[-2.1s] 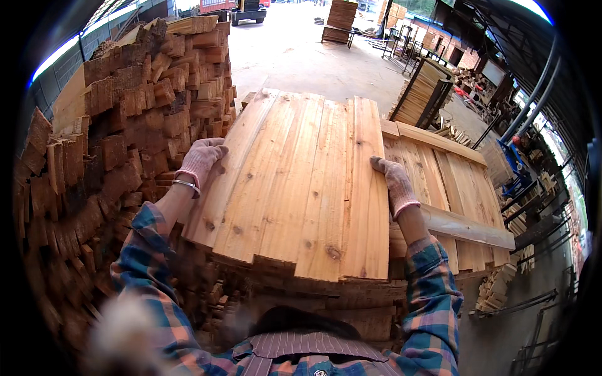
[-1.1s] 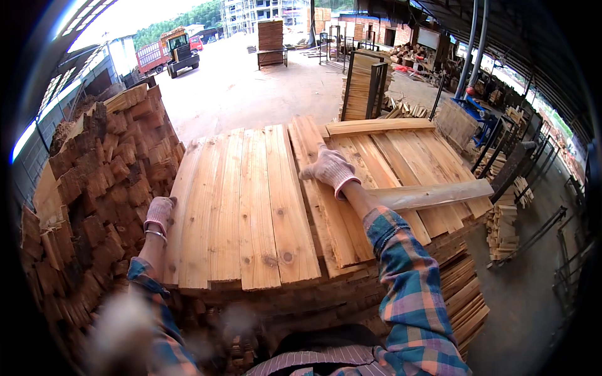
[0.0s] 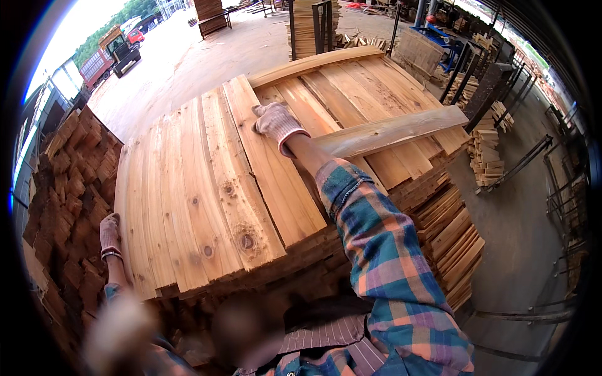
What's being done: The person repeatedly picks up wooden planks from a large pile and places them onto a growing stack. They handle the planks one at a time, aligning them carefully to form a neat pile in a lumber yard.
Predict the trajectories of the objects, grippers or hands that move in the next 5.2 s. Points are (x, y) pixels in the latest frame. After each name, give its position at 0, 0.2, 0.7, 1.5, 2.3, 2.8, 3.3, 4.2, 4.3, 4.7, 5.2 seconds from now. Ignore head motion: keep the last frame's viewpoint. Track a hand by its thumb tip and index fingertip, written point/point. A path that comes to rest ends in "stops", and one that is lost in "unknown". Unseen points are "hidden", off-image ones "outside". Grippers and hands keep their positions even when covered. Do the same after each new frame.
few pale wooden planks: (269, 158) (257, 156) (257, 156) (255, 153) hidden hidden hidden hidden hidden hidden (231, 158)
bundle of pale wooden planks: hidden hidden hidden hidden (433, 191) (433, 191) (425, 189) (437, 216) (443, 213) (454, 211) (500, 158)
left hand: (115, 215)/(119, 213) (113, 222)/(117, 217) (105, 221)/(108, 220) (110, 217)/(114, 216) (318, 204)/(316, 190) (420, 232)/(410, 221) (407, 204)/(397, 190) (427, 239)/(423, 245) (431, 235)/(426, 242) (449, 247)/(436, 239) (483, 225)/(460, 176)
right hand: (261, 126)/(258, 109) (254, 138)/(245, 122) (285, 222)/(266, 215) (259, 160)/(264, 147) (351, 246)/(336, 225) (412, 254)/(412, 253) (406, 215)/(403, 216) (431, 235)/(426, 241) (439, 221)/(429, 227) (451, 242)/(445, 237) (488, 187)/(474, 177)

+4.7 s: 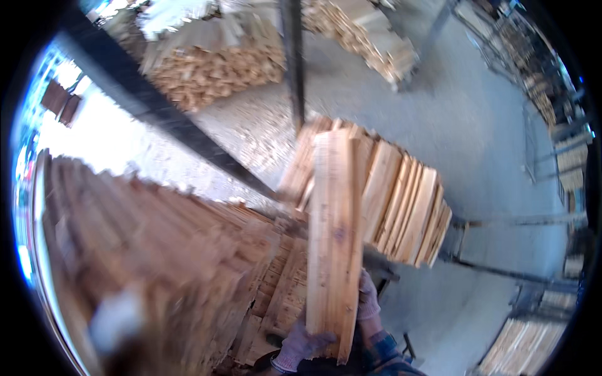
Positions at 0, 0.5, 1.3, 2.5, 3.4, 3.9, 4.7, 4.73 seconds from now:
bundle of pale wooden planks: (334, 240) hidden hidden hidden (70, 323) hidden hidden hidden
right hand: (358, 281)/(349, 267) outside/(220, 363) unknown

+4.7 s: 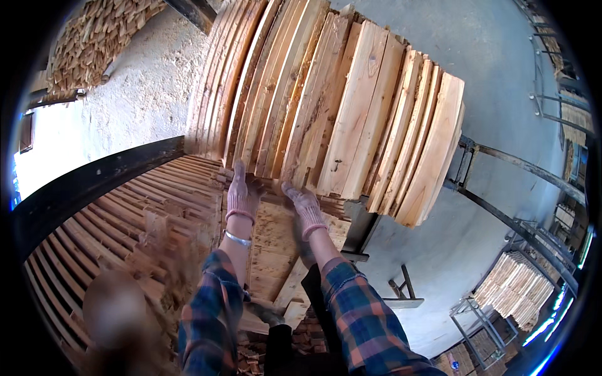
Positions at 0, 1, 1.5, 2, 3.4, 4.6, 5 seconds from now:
bundle of knotty wooden planks: (296, 94) (302, 199) (334, 283) hidden hidden hidden hidden
left hand: (242, 163)/(254, 167) (268, 211)/(266, 184) (316, 350)/(270, 288) unknown
right hand: (292, 189)/(292, 188) (339, 237)/(330, 218) (371, 279)/(359, 259) unknown

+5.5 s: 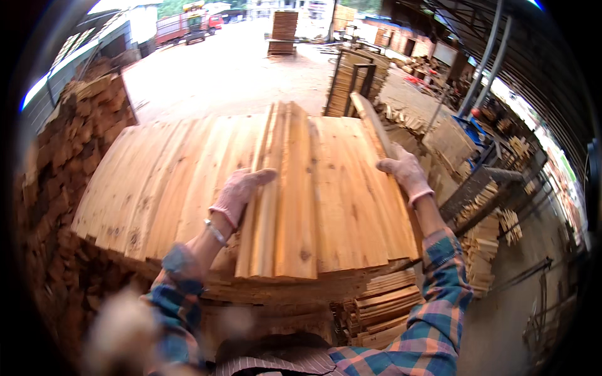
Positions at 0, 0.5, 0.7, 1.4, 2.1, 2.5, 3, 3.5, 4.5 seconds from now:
bundle of knotty wooden planks: (280, 188) (190, 189) (124, 204) (98, 264) (98, 292) (94, 289) (73, 221) (95, 187) (146, 175)
small bunch of wooden planks: (390, 169) (319, 191) (326, 186) hidden hidden hidden hidden hidden hidden
orange-toned wooden plank: hidden hidden hidden (173, 268) (101, 213) (105, 216) (113, 217) stops
narrow pale wooden plank: hidden hidden hidden hidden hidden hidden (145, 138) (168, 128) (180, 123)
left hand: (277, 172)/(271, 183) (182, 161)/(192, 172) (106, 186)/(125, 184) (93, 263)/(99, 256) (93, 299)/(101, 291) (90, 301)/(98, 294) (67, 224)/(80, 217) (87, 192)/(96, 194) (132, 162)/(136, 174)
right hand: (380, 162)/(388, 147) (290, 174)/(322, 141) (304, 171)/(325, 148) (223, 307)/(179, 267) (123, 229)/(109, 188) (117, 228)/(107, 195) (150, 158)/(150, 138) (157, 138)/(157, 126) (154, 155)/(160, 156)

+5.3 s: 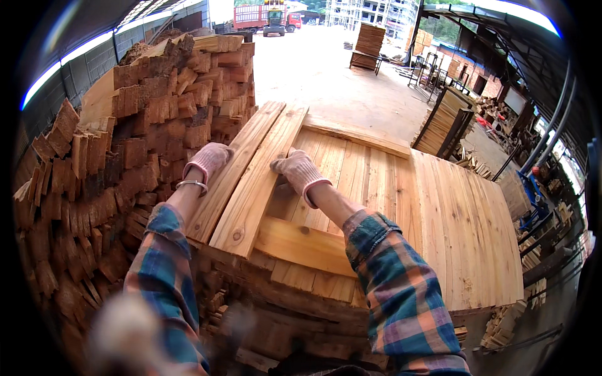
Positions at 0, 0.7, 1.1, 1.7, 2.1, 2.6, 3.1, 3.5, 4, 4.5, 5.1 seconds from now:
bundle of knotty wooden planks: (246, 174) (245, 174) (234, 162) hidden hidden hidden hidden hidden hidden hidden (249, 160)
bundle of light wooden planks: hidden hidden hidden (451, 343) (451, 343) (447, 343) (442, 344) (436, 349) (437, 352) (456, 357) (518, 318)
left hand: (223, 155)/(226, 153) (219, 150)/(223, 150) (208, 145)/(210, 146) unknown
right hand: (276, 172)/(276, 164) (269, 177)/(265, 177) (255, 172)/(256, 173) (391, 360)/(393, 340) outside (423, 348)/(420, 353) (424, 347)/(418, 350) (407, 364)/(405, 364) (414, 366)/(403, 366) (427, 373)/(416, 370) (500, 360)/(499, 348)

